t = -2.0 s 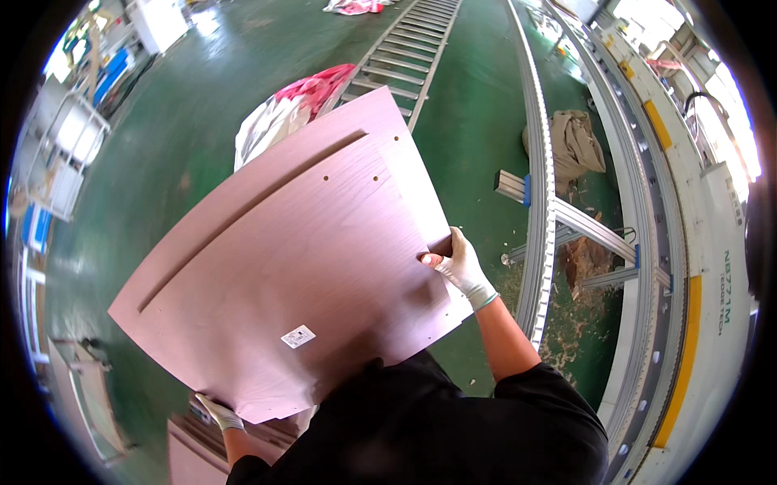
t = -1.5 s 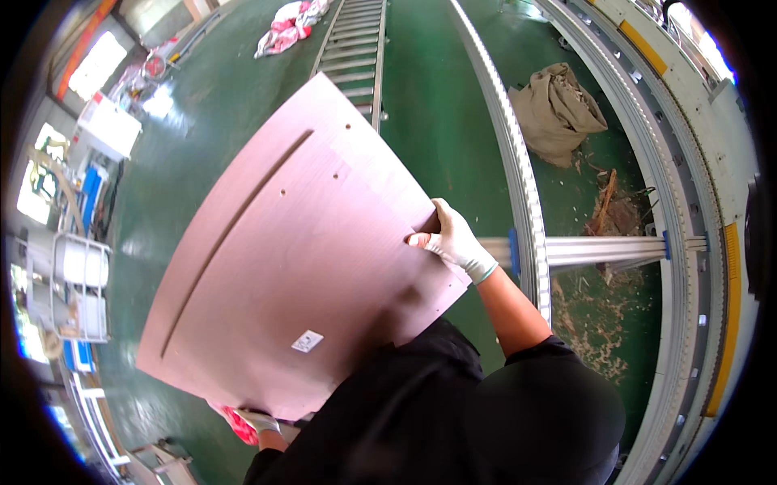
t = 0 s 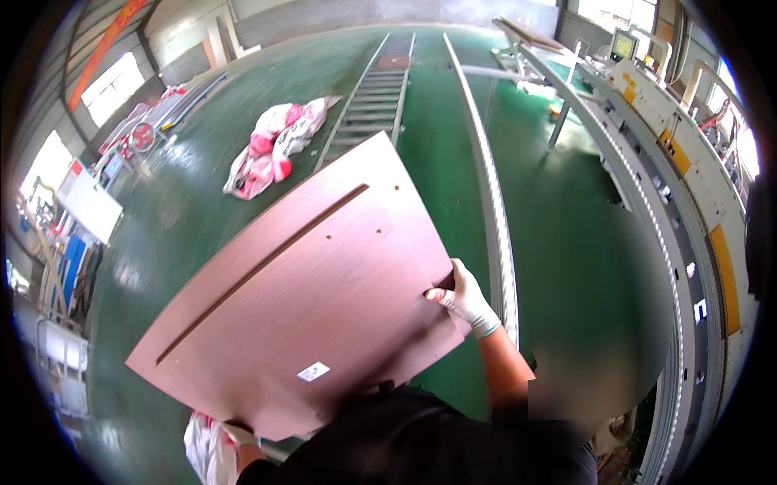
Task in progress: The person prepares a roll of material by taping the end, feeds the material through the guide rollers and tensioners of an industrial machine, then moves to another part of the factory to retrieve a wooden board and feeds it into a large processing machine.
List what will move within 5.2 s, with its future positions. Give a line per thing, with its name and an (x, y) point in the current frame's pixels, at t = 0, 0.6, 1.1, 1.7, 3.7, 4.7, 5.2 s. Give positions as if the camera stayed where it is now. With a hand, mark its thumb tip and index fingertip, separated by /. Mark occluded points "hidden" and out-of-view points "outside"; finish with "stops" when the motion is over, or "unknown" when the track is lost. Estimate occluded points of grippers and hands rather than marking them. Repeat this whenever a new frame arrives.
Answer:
smaller brown wooden board with white label: (310, 315) (350, 146) (358, 96) (372, 64) (463, 40) (529, 56) (540, 53)
larger brown wooden board with white label: (297, 297) (332, 150) (342, 105) (358, 73) (463, 46) (528, 64) (539, 59)
left hand: (207, 408)/(217, 394) (239, 258)/(246, 257) (282, 195)/(287, 198) (314, 123)/(317, 126) (425, 27)/(423, 33) (507, 36)/(504, 38) (511, 37)/(506, 39)
right hand: (423, 293)/(440, 258) (426, 122)/(435, 118) (412, 68)/(418, 67) (408, 49)/(412, 52) (486, 38)/(491, 43) (543, 50)/(545, 56) (546, 52)/(550, 58)

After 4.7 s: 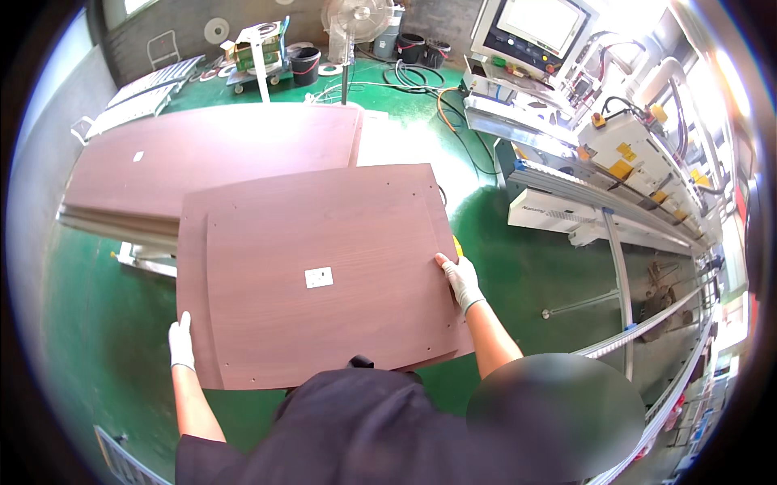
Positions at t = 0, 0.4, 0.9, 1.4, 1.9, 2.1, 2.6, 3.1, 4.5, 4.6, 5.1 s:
smaller brown wooden board with white label: (325, 276) (306, 214) (258, 171) (233, 167) stops
larger brown wooden board with white label: (313, 273) (295, 222) (267, 180) (233, 188) stops
left hand: (183, 315)/(180, 320) (198, 307)/(190, 318) (219, 219)/(197, 233) (222, 244)/(214, 254) (239, 254)/(231, 263) (240, 260)/(234, 266) (271, 203)/(261, 212) (278, 172)/(264, 184) (288, 152)/(268, 156) (291, 149)/(270, 153) (238, 206)/(218, 232)
right hand: (434, 250)/(445, 254) (411, 230)/(422, 226) (328, 211)/(358, 200) (481, 224)/(480, 225) (511, 137)/(511, 132) (535, 104)/(533, 102) (539, 66)/(544, 62) (537, 65)/(543, 59) (505, 78)/(504, 69) (490, 98)/(490, 87) (445, 138)/(448, 132)

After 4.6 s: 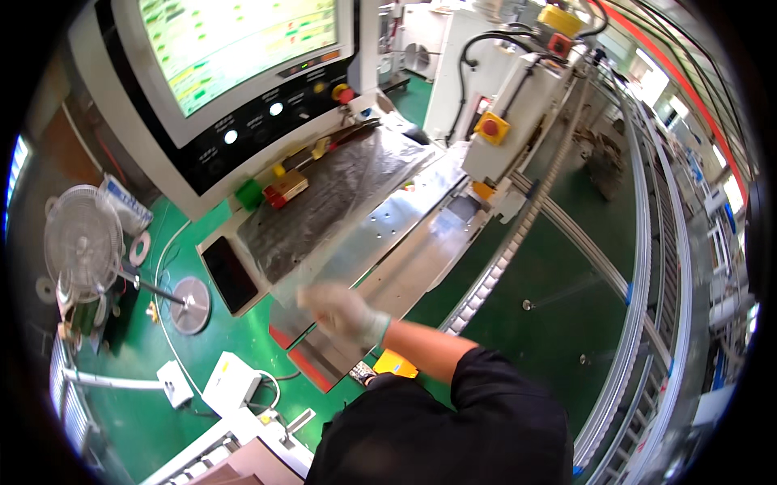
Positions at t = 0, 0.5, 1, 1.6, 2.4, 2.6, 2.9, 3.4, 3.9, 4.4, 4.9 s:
smaller brown wooden board with white label: (237, 481) (237, 481) outside outside outside outside (363, 436) (488, 367) (449, 344) (433, 283) (489, 266)
left hand: outside outside outside outside outside outside outside/(280, 482) (367, 340)/(354, 350) (321, 327)/(301, 300) (314, 322)/(294, 299) (315, 322)/(294, 300)
right hand: (318, 309)/(302, 298) (324, 404)/(317, 383) outside outside/(218, 467) (315, 475)/(323, 471) (351, 450)/(353, 439) (479, 391)/(470, 401) (509, 403)/(493, 404) (487, 400)/(483, 404) (506, 380)/(499, 387) (545, 322)/(530, 324)

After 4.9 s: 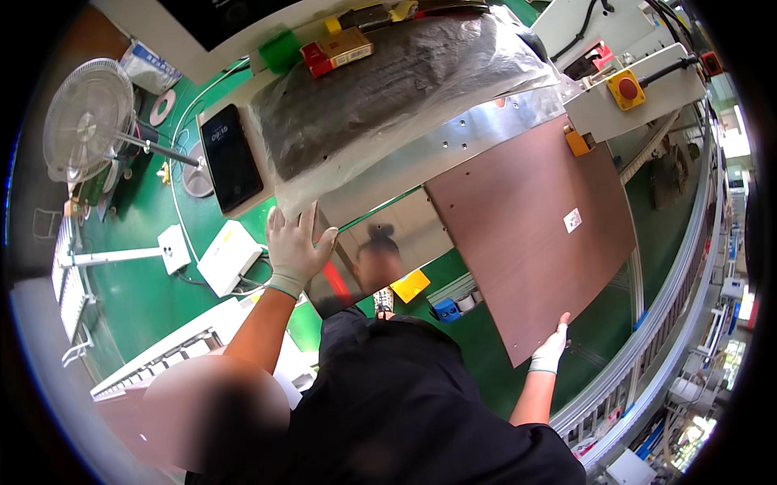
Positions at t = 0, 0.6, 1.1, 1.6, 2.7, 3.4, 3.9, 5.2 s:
smaller brown wooden board with white label: (546, 228) (595, 195) (542, 396) (542, 396) (542, 396) (542, 396) hidden hidden
larger brown wooden board with white label: (140, 427) (140, 427) (140, 427) (215, 475) outside (210, 438) outside (516, 423)
left hand: (330, 231)/(310, 199) (333, 226)/(312, 194) (277, 353)/(269, 344) (282, 470)/(287, 467) outside/(285, 482) (178, 427)/(169, 401) (362, 332)/(359, 304) (457, 261)/(443, 252)
right hand: (570, 312)/(554, 303) (603, 270)/(598, 273) (379, 332)/(376, 330) (217, 338)/(211, 322) (263, 391)/(276, 373) (465, 350)/(441, 343) (512, 392)/(515, 369) (480, 412)/(470, 406)

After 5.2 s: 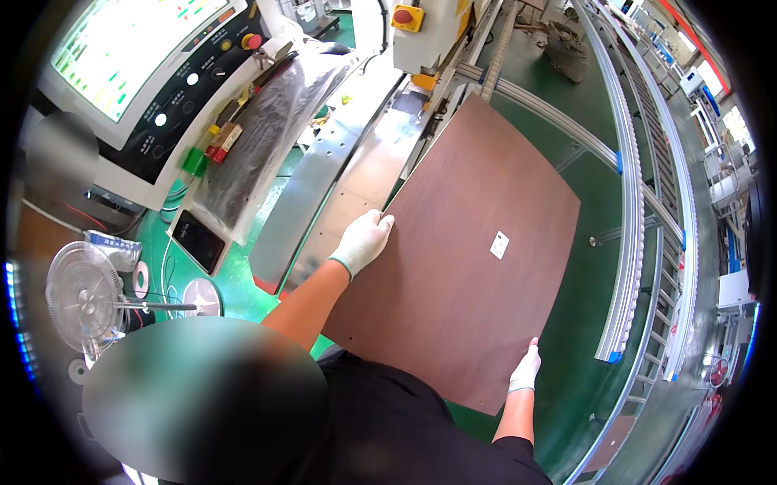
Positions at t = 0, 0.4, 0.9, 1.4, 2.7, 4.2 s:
larger brown wooden board with white label: (467, 255) (463, 259) (438, 266) (408, 264) (416, 188) (484, 87)
left hand: (390, 217)/(382, 222) (378, 217)/(374, 213) (355, 239)/(349, 231) (332, 236)/(314, 240) (315, 248)/(300, 219) (352, 281)/(340, 260)
right hand: (538, 337)/(529, 341) (539, 339)/(528, 347) (537, 343)/(530, 353) (527, 325)/(522, 331) (529, 271)/(545, 279) (438, 231)/(432, 235)

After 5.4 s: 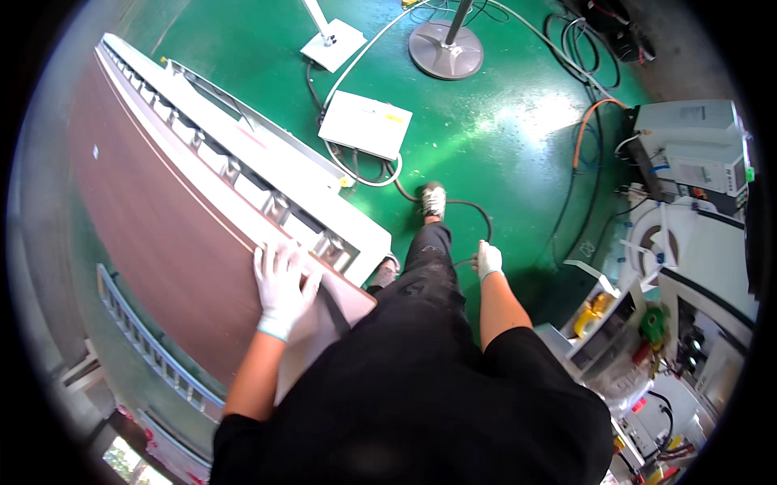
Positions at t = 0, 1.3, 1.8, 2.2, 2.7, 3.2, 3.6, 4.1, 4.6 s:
white edge-banding reel stand with blue rollers: hidden (670, 246) (670, 246) (670, 246) (670, 246) (668, 241) (665, 243) (658, 255) (657, 258)
left hand: (315, 271)/(302, 245) (509, 52)/(503, 51) (628, 93)/(620, 91) (692, 170)/(689, 170) (704, 226)/(706, 225) (698, 222)/(701, 223) (699, 223)/(704, 230) (700, 233)/(698, 248) (695, 231)/(691, 247)
right hand: (482, 239)/(479, 248) (597, 139)/(591, 147) (601, 204)/(589, 209) (636, 211)/(633, 210) (647, 218)/(646, 217) (652, 246)/(651, 243) (689, 255)/(685, 259) (688, 265)/(683, 266) (687, 268)/(684, 264)

